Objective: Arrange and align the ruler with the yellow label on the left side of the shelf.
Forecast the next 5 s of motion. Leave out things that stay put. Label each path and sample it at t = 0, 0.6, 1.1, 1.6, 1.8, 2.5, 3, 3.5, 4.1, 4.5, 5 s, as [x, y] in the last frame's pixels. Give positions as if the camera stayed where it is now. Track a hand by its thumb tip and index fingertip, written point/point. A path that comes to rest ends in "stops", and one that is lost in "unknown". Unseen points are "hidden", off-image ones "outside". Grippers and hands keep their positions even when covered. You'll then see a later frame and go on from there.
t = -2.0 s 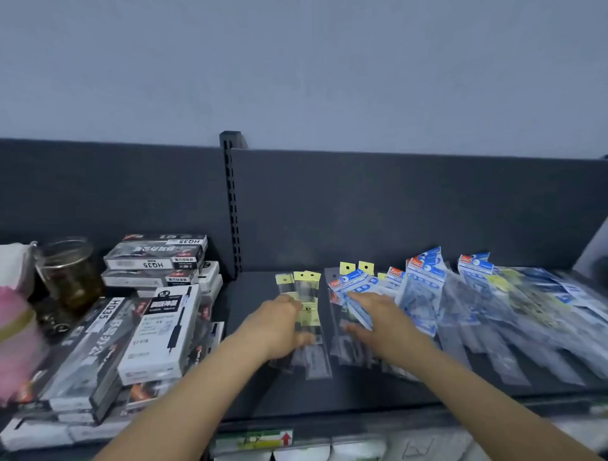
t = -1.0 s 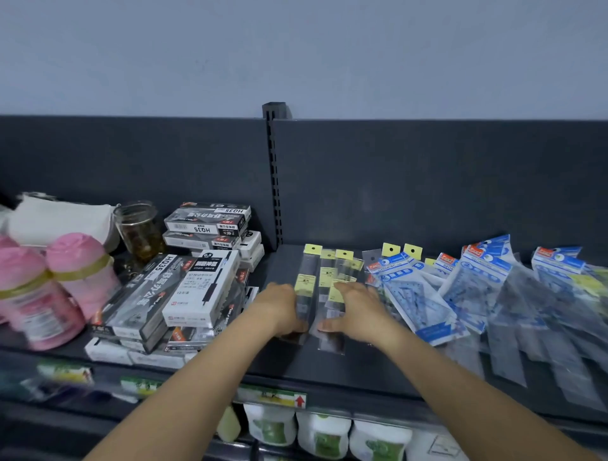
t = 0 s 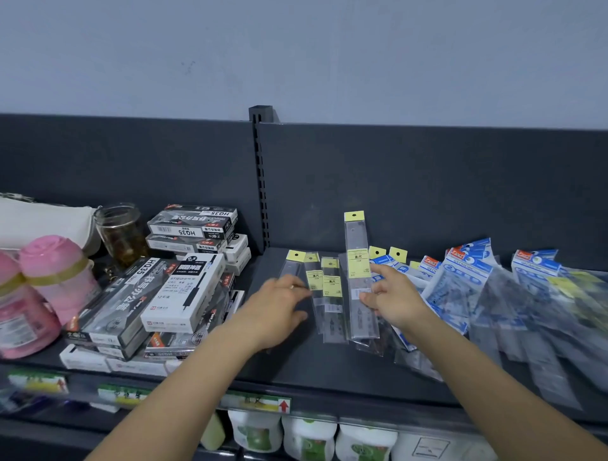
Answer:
clear ruler with yellow label: [289, 276] [289, 276] [264, 291] [269, 298] [265, 305] [272, 300] stops
clear ruler with yellow label: [360, 278] [344, 277] [305, 288] [317, 276] [303, 291] [274, 304] [272, 304] [271, 301] [278, 292] stops
clear ruler with yellow label: [333, 302] [333, 302] [333, 302] [333, 302] [333, 302] [333, 302] [297, 315] [300, 315] [322, 310] [312, 294] [298, 301]
left hand: [308, 310]/[313, 283] [305, 321]/[318, 299] [278, 316]/[286, 290] [255, 323]/[282, 285] [254, 288]/[269, 268] [274, 311]/[267, 306] [283, 319]/[282, 287] [287, 315]/[298, 290] [297, 339]/[297, 299] [294, 323]/[295, 294] [322, 306]/[327, 283]
right hand: [359, 294]/[369, 262] [349, 295]/[349, 294] [319, 292]/[320, 300] [324, 284]/[318, 287] [298, 298]/[300, 294] [273, 315]/[289, 302] [288, 343]/[294, 298] [291, 347]/[296, 299] [308, 311]/[329, 271] [299, 296]/[315, 262] [360, 285]/[366, 274]

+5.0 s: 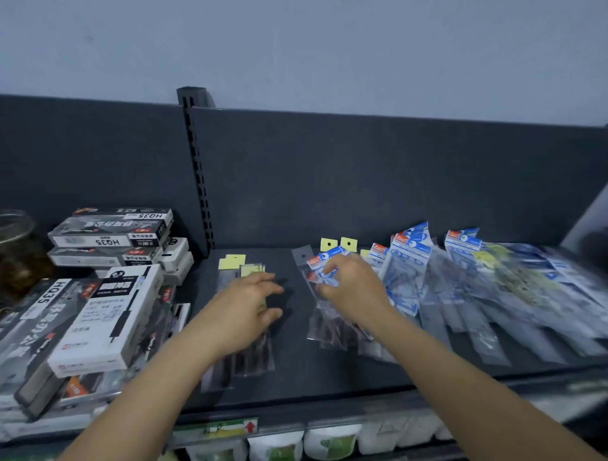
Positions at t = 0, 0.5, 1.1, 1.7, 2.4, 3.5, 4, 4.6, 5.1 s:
bunch of yellow-label rulers: [518, 283] [518, 283] [518, 283] [518, 283] [527, 296] [534, 296] [514, 282] [465, 282] [470, 280]
bunch of blue-packaged ruler sets: [340, 278] [376, 292] [360, 291] stops
left hand: [283, 308]/[285, 282] [371, 310]/[373, 279] [534, 310]/[515, 281] [539, 320]/[509, 299] [538, 293]/[525, 286] [551, 303]/[527, 290] [531, 269]/[543, 275] [490, 268]/[490, 263] [492, 269]/[499, 265]
right hand: [319, 281]/[324, 269] [424, 300]/[426, 279] [570, 300]/[561, 275] [528, 302]/[525, 283] [550, 304]/[548, 292] [589, 290]/[573, 293] [588, 277]/[578, 279] [546, 279]/[548, 269] [555, 260]/[550, 265]

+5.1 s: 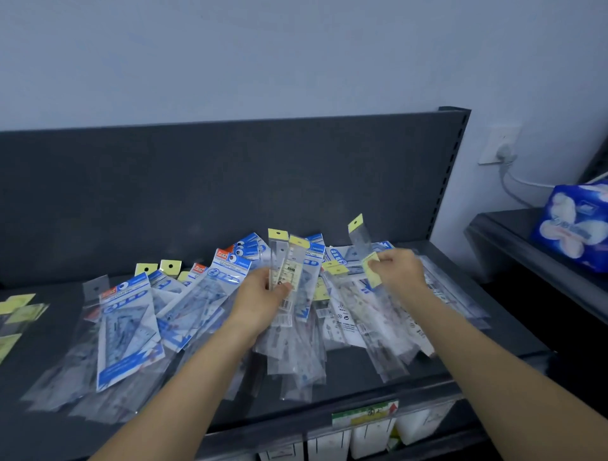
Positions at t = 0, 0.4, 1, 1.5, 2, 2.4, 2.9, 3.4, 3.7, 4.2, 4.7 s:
bunch of yellow-label rulers: [285, 295] [309, 275] [289, 298] [288, 301] [290, 291] [274, 283] [150, 321] outside outside outside outside
left hand: [288, 283]/[292, 278] [305, 262]/[299, 250] [295, 287]/[274, 263] [292, 292]/[272, 266] [293, 280]/[270, 256] [279, 285]/[257, 259] [150, 357]/[106, 288] outside outside outside outside
right hand: [373, 262]/[372, 268] [322, 254]/[327, 254] [339, 302]/[361, 294] [340, 298]/[353, 294] [345, 240]/[351, 235] [282, 268]/[277, 265] [140, 303]/[136, 294] outside outside outside outside

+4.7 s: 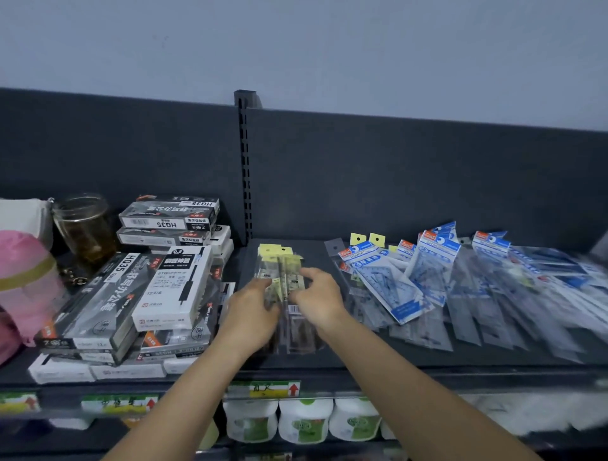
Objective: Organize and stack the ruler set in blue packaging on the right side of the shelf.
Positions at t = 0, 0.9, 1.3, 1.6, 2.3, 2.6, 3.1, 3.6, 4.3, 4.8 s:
bunch of blue-packaged ruler sets: [384, 282] [382, 279] [394, 277] [472, 263] [477, 271] [448, 228] [460, 246] [461, 251] [450, 207] [477, 254]
left hand: [275, 302]/[270, 274] [337, 305]/[339, 279] [348, 311]/[350, 285] [385, 300]/[383, 273] [422, 275]/[417, 277] [407, 226]/[408, 229] [393, 270]/[380, 250] [395, 273]/[385, 246] [421, 208]/[412, 203] [397, 276]/[375, 271]
right hand: [298, 293]/[300, 264] [377, 300]/[407, 269] [406, 279]/[417, 272] [482, 268]/[489, 268] [490, 273]/[494, 272] [460, 244]/[456, 247] [464, 251]/[474, 249] [470, 256]/[471, 252] [461, 217]/[469, 211] [486, 258]/[491, 260]

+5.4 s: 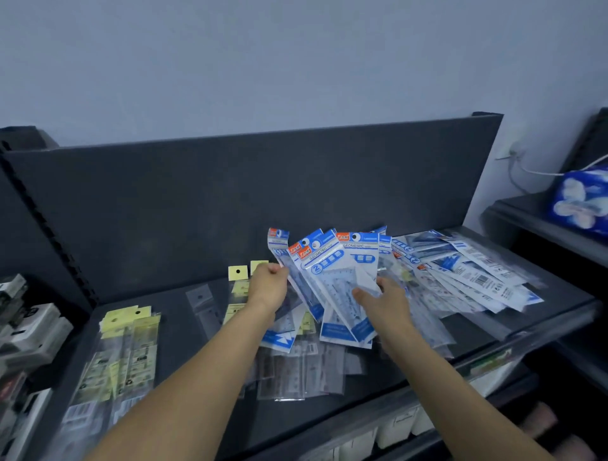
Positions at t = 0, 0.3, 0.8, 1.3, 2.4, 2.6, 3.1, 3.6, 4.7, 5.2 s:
bunch of blue-packaged ruler sets: [340, 285] [339, 260] [336, 254] [346, 268] [462, 308] [493, 302] outside outside [500, 252] [486, 259]
pair of blue-packaged ruler sets: [485, 279] [485, 279] [485, 279] [485, 279] [485, 279] [485, 279] [485, 279] [475, 269] [443, 297] [436, 301]
left hand: [283, 268]/[287, 276] [298, 244]/[301, 248] [278, 295]/[267, 287] [281, 340]/[264, 317] [409, 338]/[422, 310] [452, 325]/[452, 306] [541, 296]/[541, 279] [542, 274]/[536, 258] [496, 269]/[476, 263] [499, 271]/[464, 265]
right hand: [354, 286]/[360, 283] [355, 268]/[354, 265] [349, 260]/[350, 258] [356, 277]/[359, 269] [470, 322]/[465, 320] [504, 317]/[496, 313] outside outside [513, 250]/[509, 245] [499, 253]/[494, 244]

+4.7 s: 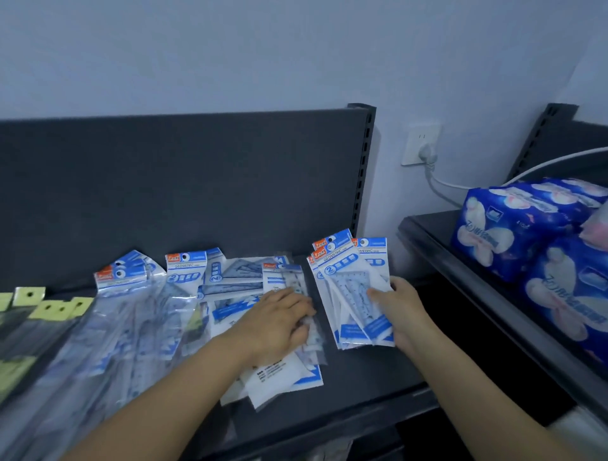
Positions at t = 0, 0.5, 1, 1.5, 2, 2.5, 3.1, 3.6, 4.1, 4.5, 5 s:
bunch of blue-packaged ruler sets: [353, 293] [342, 299] [347, 304] stops
pair of blue-packaged ruler sets: [271, 347] [253, 354] [250, 355] [249, 354] [251, 349] [240, 353] [221, 342] [227, 317] [194, 296] [270, 244] [296, 264]
long ruler in clear sleeve: hidden hidden hidden [252, 314] [205, 328] [127, 318] [130, 349] [121, 340] [149, 340] [155, 330] [224, 296]
left hand: [310, 324]/[318, 306] [302, 330]/[299, 308] [284, 341]/[280, 319] [265, 331]/[244, 286] [208, 351]/[198, 297] [122, 327]/[128, 302] [126, 355]/[123, 301] [118, 336]/[127, 307] [164, 312]/[172, 306] [168, 299]/[173, 297] [239, 281]/[248, 271]
right hand: [367, 292]/[368, 283] [353, 293]/[361, 278] [287, 308]/[284, 291] [266, 341]/[264, 317] [277, 341]/[275, 294] [195, 373]/[211, 318] [219, 330]/[224, 337] [230, 305]/[218, 290] [207, 300]/[206, 293] [272, 265]/[267, 273] [314, 266]/[319, 259]

